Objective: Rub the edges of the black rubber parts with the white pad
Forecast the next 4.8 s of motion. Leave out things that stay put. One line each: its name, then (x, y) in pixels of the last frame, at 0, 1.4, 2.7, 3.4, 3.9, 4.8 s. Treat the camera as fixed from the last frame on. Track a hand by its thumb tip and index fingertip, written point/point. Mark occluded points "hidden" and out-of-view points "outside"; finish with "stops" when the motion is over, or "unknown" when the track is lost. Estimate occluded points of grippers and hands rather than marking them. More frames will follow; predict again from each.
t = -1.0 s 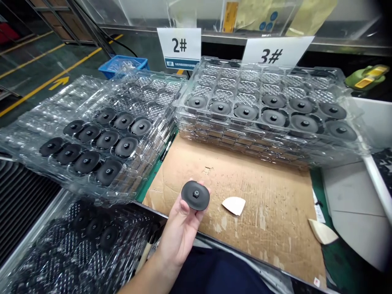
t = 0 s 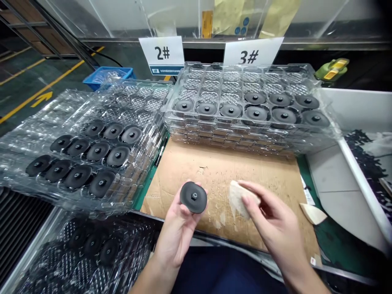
black rubber disc: (194, 197) (212, 210) (226, 221) (235, 247) (230, 231) (223, 208)
white wedge-shaped pad: (241, 199) (233, 222) (255, 223) (242, 205) (238, 208) (223, 216)
left hand: (189, 206)/(192, 185) (211, 218)/(208, 191) (221, 236)/(217, 198) (226, 236)/(247, 226) unknown
right hand: (237, 203)/(232, 189) (246, 231)/(226, 227) (255, 236)/(235, 223) (250, 210)/(235, 204) (266, 241)/(237, 234) (245, 230)/(229, 209)

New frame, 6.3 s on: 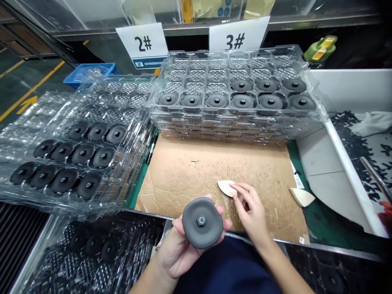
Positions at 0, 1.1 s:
black rubber disc: (202, 222) (214, 230)
left hand: (182, 220)/(207, 199) (223, 253)/(190, 186)
right hand: (235, 197)/(229, 187) (227, 238)/(217, 225)

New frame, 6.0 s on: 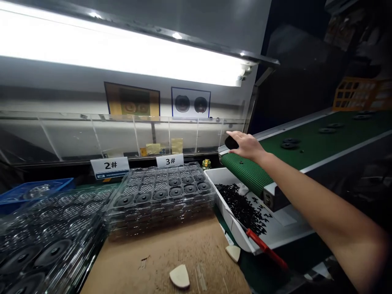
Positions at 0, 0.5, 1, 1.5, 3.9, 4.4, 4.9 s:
black rubber disc: (232, 142) (214, 69) outside outside outside outside outside
white wedge-shaped pad: (179, 276) (179, 276) (179, 276) (179, 276) outside (165, 292) (157, 271)
right hand: (229, 148)/(227, 135) (204, 98)/(200, 31) outside outside outside/(170, 292) outside (162, 275)/(151, 281)

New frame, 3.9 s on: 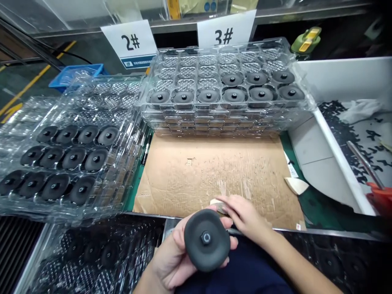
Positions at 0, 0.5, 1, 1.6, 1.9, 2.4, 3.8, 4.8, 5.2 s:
black rubber disc: (207, 240) (208, 247) (209, 254) (201, 210) (189, 198) (199, 223) (192, 220) (191, 210) (191, 205)
white wedge-shaped pad: (218, 205) (215, 199) (211, 190) (188, 214) (175, 205) (196, 187) (215, 184) (179, 222) (229, 196)
right hand: (229, 203)/(218, 194) (215, 268)/(197, 269) (222, 202)/(205, 200) (219, 223)/(204, 199) (197, 224)/(180, 202) (211, 198)/(192, 192) (225, 191)/(208, 184) (204, 235)/(182, 217) (234, 202)/(224, 186)

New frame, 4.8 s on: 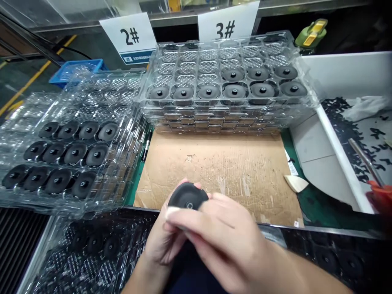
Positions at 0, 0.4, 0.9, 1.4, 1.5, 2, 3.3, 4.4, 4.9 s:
black rubber disc: (188, 204) (188, 199) (195, 201) (186, 206) (192, 205) (188, 210) (187, 206) (189, 224) (193, 218)
white wedge-shaped pad: (176, 216) (226, 192) (220, 191) (195, 221) (211, 204) (215, 200) (214, 197) (198, 175) (232, 180)
left hand: (182, 215)/(188, 184) (172, 204)/(184, 180) (184, 208)/(191, 184) (187, 215)/(188, 185) (187, 214)/(188, 185) (169, 220)/(187, 188) (171, 214)/(185, 186) (171, 240)/(190, 195) (173, 231)/(195, 193)
right hand: (200, 228)/(178, 211) (231, 197)/(222, 182) (225, 203)/(216, 181) (208, 223)/(189, 210) (219, 213)/(200, 201) (221, 197)/(211, 189) (222, 193)/(212, 188) (213, 183)/(193, 176) (234, 187)/(224, 169)

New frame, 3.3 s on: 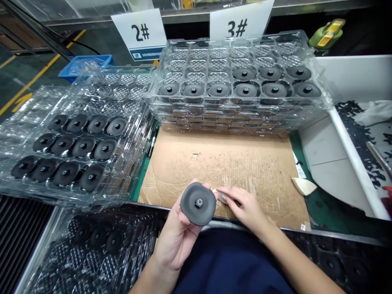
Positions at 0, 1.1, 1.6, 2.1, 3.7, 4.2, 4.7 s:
black rubber disc: (198, 203) (202, 221) (206, 216) (207, 210) (214, 203) (213, 206) (212, 208)
white wedge-shaped pad: (221, 197) (212, 173) (245, 180) (206, 195) (229, 198) (224, 190) (204, 187)
left hand: (183, 211)/(195, 184) (186, 236)/(201, 193) (188, 227)/(206, 191) (196, 211)/(206, 190) (196, 204)/(213, 183) unknown
right hand: (229, 194)/(219, 188) (228, 182)/(207, 173) (246, 187)/(237, 168) (228, 208)/(203, 197) (233, 195)/(222, 188) (239, 206)/(213, 200) (230, 194)/(208, 190)

